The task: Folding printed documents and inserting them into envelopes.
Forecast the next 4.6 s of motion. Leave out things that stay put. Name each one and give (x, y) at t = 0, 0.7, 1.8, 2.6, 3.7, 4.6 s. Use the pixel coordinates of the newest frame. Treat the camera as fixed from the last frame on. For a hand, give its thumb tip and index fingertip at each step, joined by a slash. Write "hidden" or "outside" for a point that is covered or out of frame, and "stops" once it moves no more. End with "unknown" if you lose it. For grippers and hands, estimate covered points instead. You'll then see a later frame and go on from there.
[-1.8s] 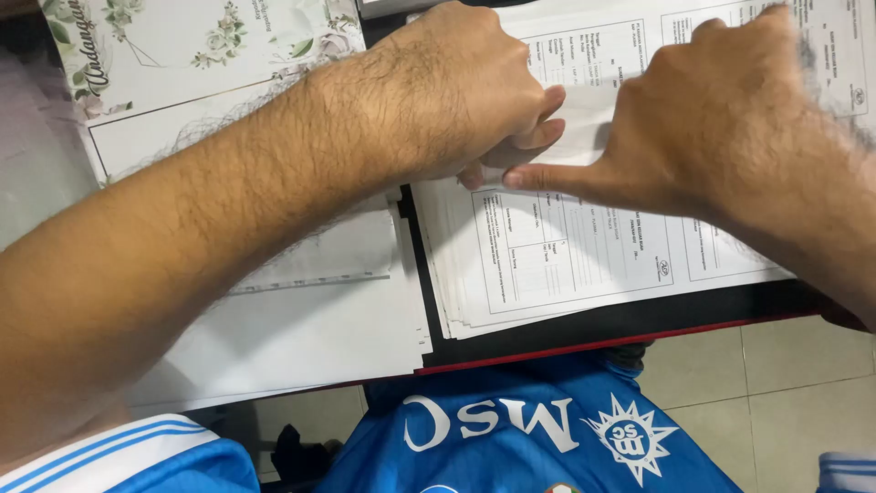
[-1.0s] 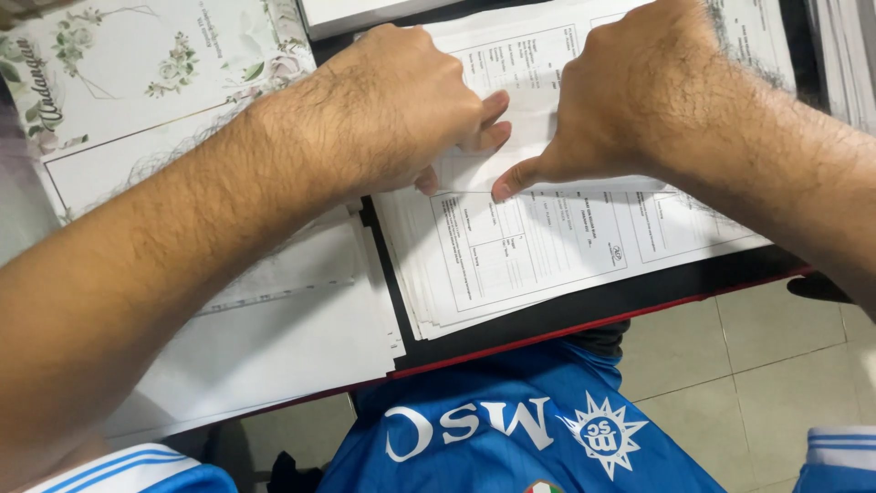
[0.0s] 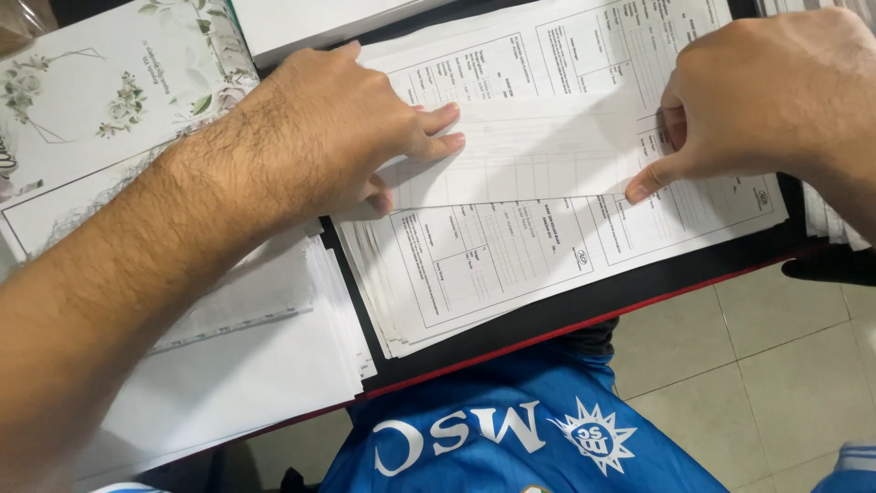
folded white document: (523, 151) (499, 149) (507, 144) (530, 144) (516, 148) (516, 144)
white peel-and-seal envelope: (335, 14) (335, 14) (335, 14) (335, 14) (335, 14) outside
left hand: (371, 201)/(459, 128) (385, 213)/(377, 103) (385, 205)/(371, 98) (408, 214)/(409, 112) (383, 214)/(375, 126) outside
right hand: (630, 207)/(698, 152) (553, 196)/(593, 94) (528, 204)/(523, 84) (615, 192)/(625, 91) (619, 197)/(620, 87) (563, 188)/(575, 94)

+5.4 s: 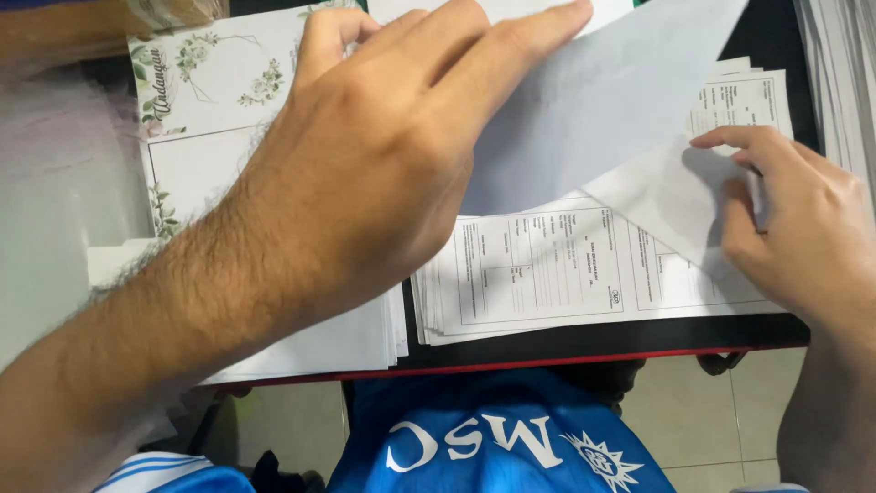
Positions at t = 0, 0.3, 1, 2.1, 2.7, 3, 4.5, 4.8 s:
folded white document: (677, 199) (715, 163) (822, 141) (695, 178) (667, 191) (665, 191) (632, 224) (605, 207)
white peel-and-seal envelope: (575, 116) (579, 190) (532, 212) (546, 247) (556, 237) (554, 235) (527, 252) (524, 253)
left hand: (442, 92)/(554, 9) (492, 170)/(555, 80) (536, 164)/(557, 141) (518, 191)/(584, 168) (603, 276)/(620, 187) (579, 278)/(605, 203) (560, 290)/(573, 273) (557, 294)/(593, 270)
right hand: (733, 187)/(705, 144) (718, 177)/(751, 124) (832, 170)/(802, 197) (718, 230)/(687, 188) (684, 226)/(665, 225) (677, 236)/(659, 231) (658, 241)/(644, 166) (620, 226)/(616, 155)

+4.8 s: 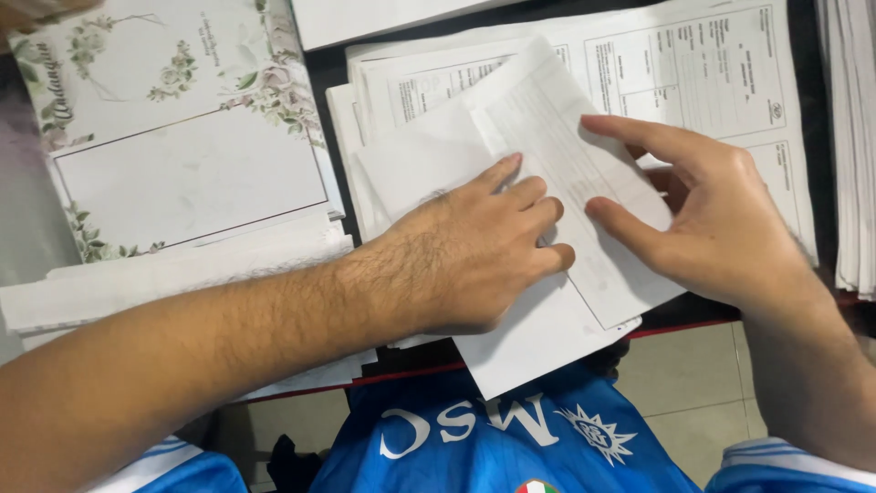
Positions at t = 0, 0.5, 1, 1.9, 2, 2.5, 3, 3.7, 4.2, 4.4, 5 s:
white peel-and-seal envelope: (493, 240) (501, 230) (514, 213) (561, 194) (557, 187) (529, 213) (521, 214) (409, 258) (176, 354) (170, 344) (180, 344)
left hand: (530, 285)/(570, 252) (525, 251)/(576, 238) (541, 244)/(575, 254) (558, 224)/(573, 224) (546, 211)/(572, 211) (539, 189)/(589, 106) (541, 278)/(552, 172) (424, 355)/(432, 225) (263, 433)/(117, 292) (194, 429)/outside (173, 422)/(26, 303)
right hand: (593, 206)/(583, 123) (619, 197)/(602, 140) (594, 226)/(608, 172) (690, 214)/(746, 108) (688, 246)/(728, 117) (624, 247)/(651, 192) (636, 231)/(621, 221) (557, 283)/(559, 192) (287, 427)/(220, 311) (302, 421)/(235, 312) (302, 402)/(247, 293)

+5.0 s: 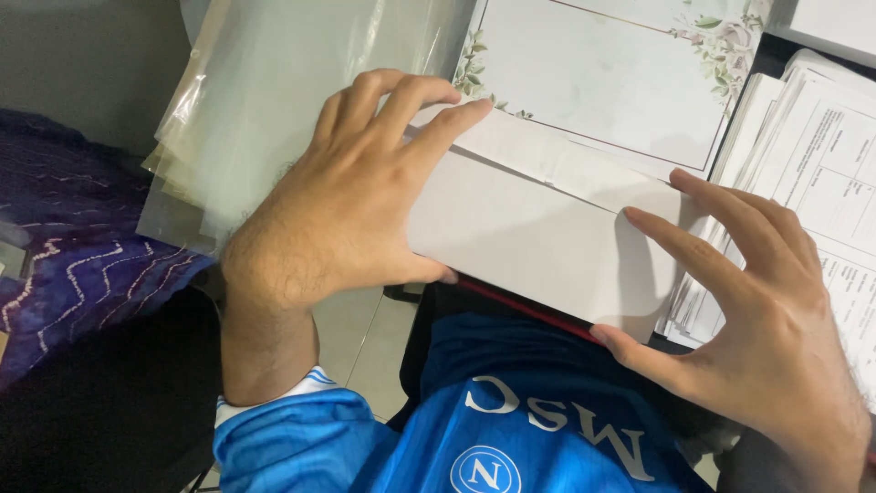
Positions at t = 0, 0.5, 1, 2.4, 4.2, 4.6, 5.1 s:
printed four-panel form sheet: (842, 246) (842, 246) (842, 246) (842, 246) outside (752, 259) (778, 276)
left hand: (450, 282)/(483, 108) (461, 317)/(492, 96) (542, 220)/(537, 116) (578, 253)/(567, 245) outside outside outside
right hand: (601, 337)/(638, 216) (599, 335)/(635, 212) (568, 351)/(634, 210) (584, 328)/(611, 254) outside outside outside

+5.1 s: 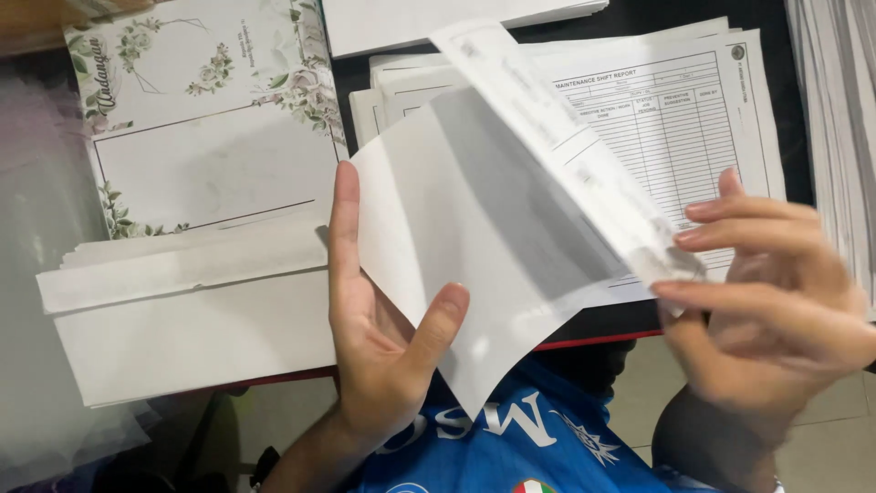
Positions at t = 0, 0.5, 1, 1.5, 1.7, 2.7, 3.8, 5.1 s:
printed four-panel form sheet: (500, 219) (499, 275) (553, 322) (550, 343) (554, 338) (559, 325) (604, 260) (597, 266)
left hand: (457, 286)/(342, 170) (474, 275)/(366, 153) (498, 271)/(477, 182) (519, 291)/(528, 195) (529, 279)/(525, 198) (523, 264)/(534, 201) (499, 279)/(499, 231) (464, 268)/(467, 223)
right hand: (665, 295)/(671, 289) (637, 379)/(638, 303) (617, 241)/(665, 149) (605, 279)/(608, 210) (577, 246)/(577, 240) (573, 229)/(570, 220) (751, 141)/(735, 143) (744, 158)/(746, 148)

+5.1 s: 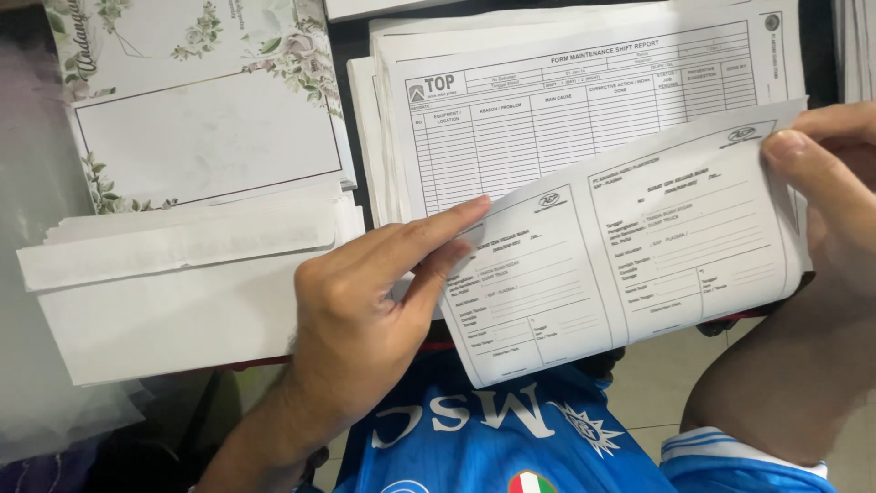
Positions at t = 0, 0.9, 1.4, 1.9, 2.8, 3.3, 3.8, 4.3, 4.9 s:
printed four-panel form sheet: (616, 253) (558, 169) (555, 176) (544, 171) (548, 177) stops
left hand: (469, 252)/(474, 203) (449, 110)/(480, 65) (460, 149)/(470, 112) (460, 241)/(515, 152) (436, 294)/(503, 159) (425, 296)/(514, 154) (429, 296)/(513, 154) (438, 286)/(489, 118) (429, 285)/(436, 90)
right hand: (776, 138)/(778, 127) (672, 120)/(646, 110) (646, 169)/(636, 130) (540, 223)/(548, 115) (435, 288)/(487, 90) (533, 286)/(558, 95) (645, 295)/(660, 109) (639, 291)/(679, 106) (646, 301)/(679, 112)

